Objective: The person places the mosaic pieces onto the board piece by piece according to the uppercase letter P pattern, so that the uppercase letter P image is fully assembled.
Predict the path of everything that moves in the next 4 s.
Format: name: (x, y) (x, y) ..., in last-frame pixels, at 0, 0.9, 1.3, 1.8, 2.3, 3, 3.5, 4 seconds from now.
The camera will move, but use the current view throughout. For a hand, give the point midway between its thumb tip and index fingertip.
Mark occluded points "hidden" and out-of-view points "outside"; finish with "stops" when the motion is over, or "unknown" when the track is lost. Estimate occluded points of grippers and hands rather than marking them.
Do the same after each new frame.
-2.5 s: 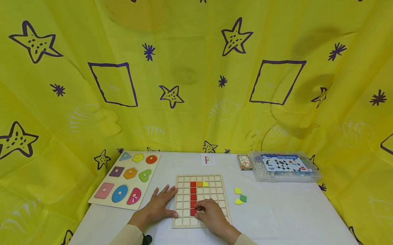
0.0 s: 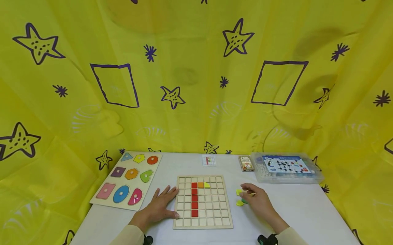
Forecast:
green square tile: (244, 201) (244, 199) (245, 198) (248, 193) (244, 188) (226, 182) (214, 185) (207, 189)
right hand: (243, 190) (249, 200) (251, 199) (253, 195) (250, 188) (231, 182) (219, 185) (211, 190)

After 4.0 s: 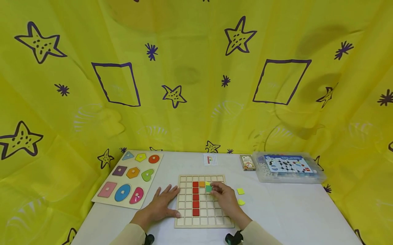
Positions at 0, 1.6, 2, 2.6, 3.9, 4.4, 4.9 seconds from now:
green square tile: (209, 189) (202, 197) stops
right hand: (213, 189) (207, 198) (206, 198) (212, 191) (241, 202) stops

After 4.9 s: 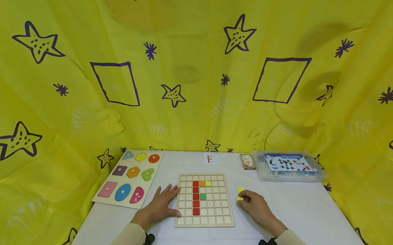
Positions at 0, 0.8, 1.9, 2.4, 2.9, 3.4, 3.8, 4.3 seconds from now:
yellow quarter-circle tile: (240, 199) (239, 197) (223, 190) (212, 191) (210, 194) stops
right hand: (241, 201) (243, 197) (228, 191) (216, 191) (214, 194) stops

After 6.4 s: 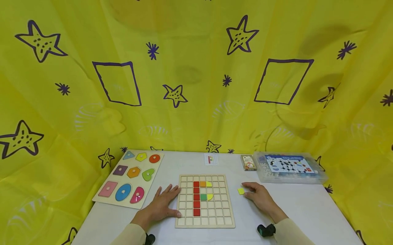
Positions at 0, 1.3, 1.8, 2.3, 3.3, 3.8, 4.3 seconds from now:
yellow square tile: (241, 191) (237, 182) (228, 181) (217, 183) (210, 189) (210, 190) hidden
right hand: (247, 190) (243, 184) (233, 183) (222, 184) (214, 190) (214, 190) unknown

